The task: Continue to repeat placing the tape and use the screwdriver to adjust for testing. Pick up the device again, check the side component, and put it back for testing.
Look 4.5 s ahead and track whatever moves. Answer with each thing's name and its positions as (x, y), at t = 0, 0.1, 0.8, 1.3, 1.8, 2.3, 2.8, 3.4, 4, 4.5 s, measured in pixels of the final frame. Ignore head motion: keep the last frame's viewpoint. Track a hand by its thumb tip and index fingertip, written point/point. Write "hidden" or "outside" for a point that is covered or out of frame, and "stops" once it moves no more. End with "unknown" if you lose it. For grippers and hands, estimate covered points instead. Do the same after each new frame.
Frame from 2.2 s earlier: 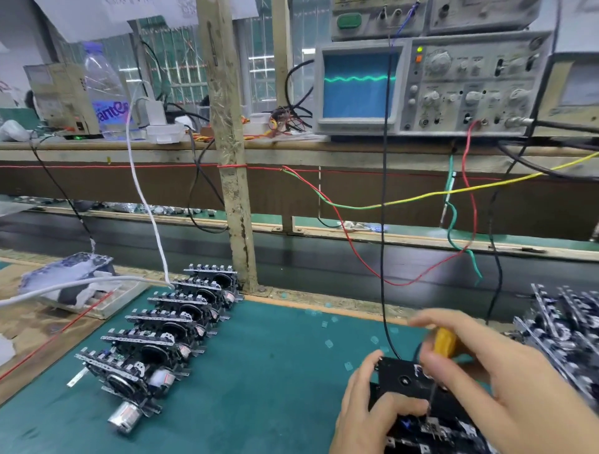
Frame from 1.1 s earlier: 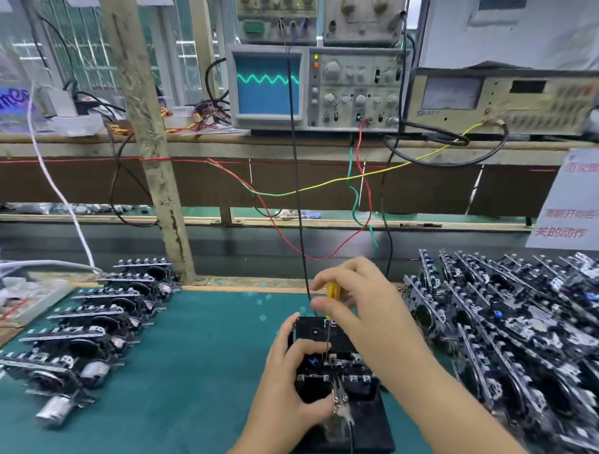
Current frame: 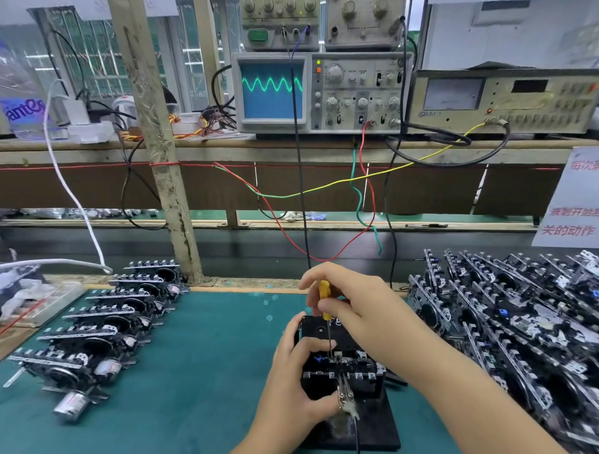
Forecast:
yellow-handled screwdriver: (327, 312) (325, 314) (341, 312) (386, 347) (391, 364) (389, 363) (393, 365) (448, 349) (434, 333) (420, 344)
cassette deck mechanism with motor: (342, 361) (341, 362) (341, 361) (338, 360) (341, 362) (342, 363) (341, 364) (346, 358) (300, 362) (298, 364)
metal test probe with black cable: (346, 397) (346, 397) (347, 398) (347, 396) (345, 393) (350, 397) (350, 399) (350, 452) stops
left hand: (350, 399)/(339, 347) (348, 400)/(338, 347) (346, 396)/(337, 347) (347, 401)/(338, 346) (345, 401)/(341, 352) (350, 408)/(339, 349) (350, 405)/(340, 350) (366, 390)/(373, 310) (287, 315)/(331, 318) (302, 341)/(296, 288)
right hand: (326, 300)/(302, 289) (325, 302)/(296, 286) (337, 300)/(322, 279) (368, 346)/(362, 344) (372, 386)/(365, 345) (365, 382)/(366, 340) (366, 381)/(367, 352) (427, 345)/(437, 346) (424, 324)/(432, 321) (414, 339)/(421, 334)

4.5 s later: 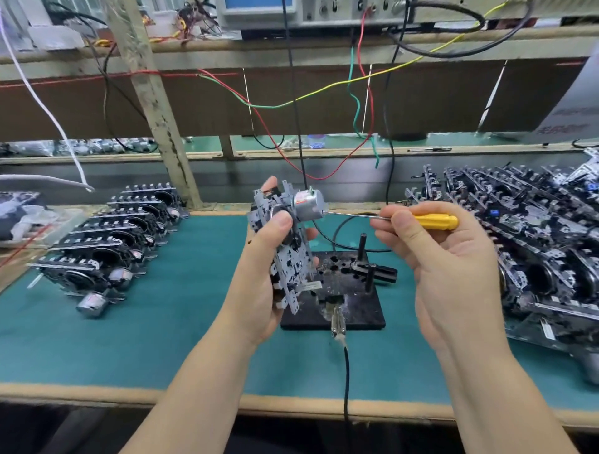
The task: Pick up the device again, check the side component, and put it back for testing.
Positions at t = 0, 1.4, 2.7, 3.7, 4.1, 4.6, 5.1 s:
yellow-handled screwdriver: (404, 220) (410, 222) (407, 229) (429, 263) (410, 260) (380, 235) (374, 226)
black cassette tape marked FE: hidden (271, 254) (268, 246) (340, 238) (341, 240) (336, 234) (329, 236)
cassette deck mechanism with motor: (288, 245) (295, 258) (289, 255) (342, 260) (343, 263) (342, 256) (331, 259)
left hand: (290, 218)/(287, 180) (307, 238)/(298, 201) (306, 245)/(287, 193) (360, 278)/(353, 213) (362, 280)/(357, 212) (358, 278)/(349, 201) (300, 283)/(301, 214)
right hand: (399, 215)/(407, 212) (403, 215)/(408, 214) (406, 216)/(405, 223) (419, 236)/(413, 260) (399, 241)/(403, 261) (359, 276)/(370, 242) (359, 280)/(360, 229)

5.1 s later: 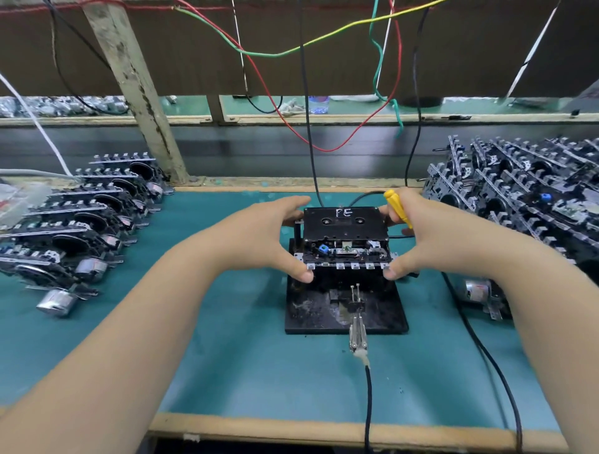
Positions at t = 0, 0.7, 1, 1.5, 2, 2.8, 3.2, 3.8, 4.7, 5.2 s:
yellow-handled screwdriver: (401, 212) (412, 249) (410, 256) (404, 262) (412, 257) (406, 255) (404, 256) (404, 255) (407, 257) (408, 256)
cassette deck mechanism with motor: (345, 250) (348, 252) (347, 249) (348, 251) (352, 253) (349, 254) (350, 252) (350, 252) (349, 254) (359, 253)
metal test probe with black cable: (358, 334) (359, 298) (358, 284) (357, 289) (355, 285) (351, 282) (354, 283) (355, 284) (354, 285) (357, 335)
left hand: (309, 280)/(309, 193) (358, 300)/(349, 242) (352, 291)/(346, 238) (363, 288)/(349, 229) (365, 301)/(351, 241) (355, 296)/(349, 242) (358, 299)/(350, 242) (361, 303)/(349, 239) (364, 299)/(347, 238) (359, 236)/(344, 223)
right hand: (380, 276)/(381, 214) (386, 283)/(379, 244) (379, 281)/(373, 238) (373, 280)/(361, 238) (383, 278)/(375, 237) (377, 273)/(375, 227) (376, 274)/(373, 226) (372, 273)/(372, 223) (375, 270)/(373, 223) (367, 280)/(401, 206)

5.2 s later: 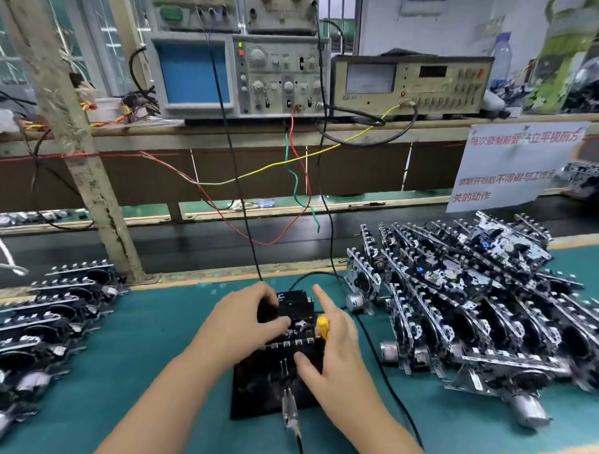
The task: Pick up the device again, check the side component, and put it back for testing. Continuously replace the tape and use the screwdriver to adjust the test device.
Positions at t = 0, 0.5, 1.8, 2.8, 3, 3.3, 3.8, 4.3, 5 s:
yellow-handled screwdriver: (323, 330) (299, 329) outside outside outside (542, 207) (282, 327) (210, 345) (159, 376)
black cassette tape marked FE: (281, 305) (212, 317) (208, 352) stops
cassette deck mechanism with motor: (285, 332) (276, 330) (537, 248) (595, 251) (584, 277) hidden hidden hidden hidden
cassette deck mechanism with motor: outside outside outside outside outside outside outside outside (71, 401)
left hand: (288, 316)/(275, 307) (222, 322)/(207, 315) (515, 231)/(473, 205) (536, 199)/(541, 214) (521, 206)/(531, 221) (472, 209)/(484, 218) (100, 351)/(75, 325) (13, 398)/outside (138, 411)/(35, 350)
right hand: (296, 354)/(310, 291) (297, 349)/(287, 310) (524, 231)/(574, 217) (591, 242)/outside (584, 278)/outside (506, 218)/(527, 215) (245, 340)/(251, 334) (175, 362)/(189, 359) (75, 403)/(144, 371)

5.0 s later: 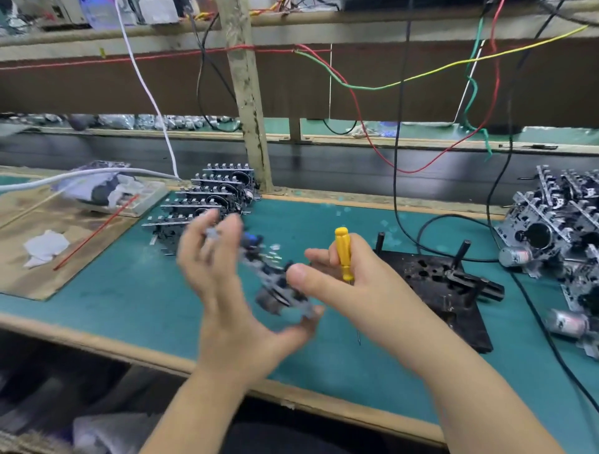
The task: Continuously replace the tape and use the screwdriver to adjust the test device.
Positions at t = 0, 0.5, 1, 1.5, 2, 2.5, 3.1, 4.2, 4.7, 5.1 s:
yellow-handled screwdriver: (347, 271) (479, 200) (448, 225) (492, 230) (496, 230) (491, 234) (511, 235) (517, 253) (522, 253) (527, 254)
black cassette tape marked FE: (336, 268) (336, 268) (336, 268) (336, 268) (336, 268) (337, 239) (436, 241) (430, 239) stops
cassette deck mechanism with motor: (262, 271) (434, 228) (427, 259) (436, 260) (431, 259) (431, 260) (449, 267) (442, 266) (444, 264) (445, 262)
metal test probe with black cable: (446, 342) (446, 342) (446, 342) (446, 342) (446, 342) (446, 342) (446, 342) (446, 295) (440, 295) (436, 294)
left hand: (310, 297)/(242, 218) (411, 270)/(396, 171) (394, 283)/(389, 210) (395, 279)/(394, 213) (390, 283)/(389, 223) (345, 249)/(325, 229) (435, 260)/(430, 242) (439, 300)/(435, 252) unknown
right hand: (286, 272)/(322, 264) (425, 254)/(454, 212) (430, 285)/(436, 233) (477, 295)/(467, 238) (471, 293)/(464, 237) (469, 295)/(473, 246) (475, 230)/(488, 244) (483, 237)/(491, 262) unknown

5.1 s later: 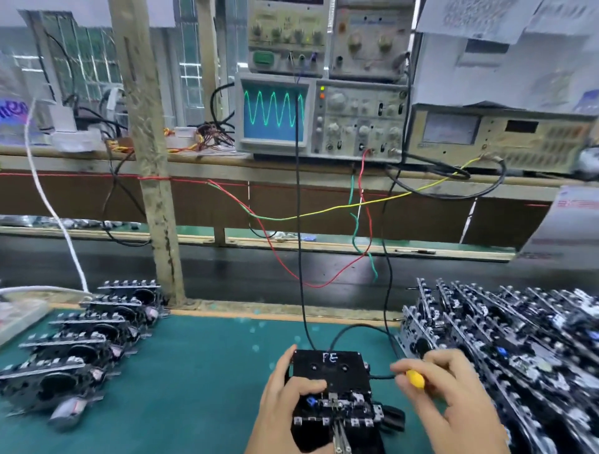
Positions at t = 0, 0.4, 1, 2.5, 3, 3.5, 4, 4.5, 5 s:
yellow-handled screwdriver: (404, 390) (407, 393) (401, 396) (401, 397) (380, 389) (381, 398) (384, 380) outside outside
black cassette tape marked FE: (332, 373) (333, 371) (337, 375) (339, 380) (339, 381) (298, 356) (257, 430) (263, 440) (263, 440)
cassette deck mechanism with motor: (334, 404) (334, 405) (335, 406) (336, 408) (341, 408) (333, 402) (338, 393) outside outside
metal test probe with black cable: (337, 439) (334, 438) (340, 448) (339, 442) outside stops

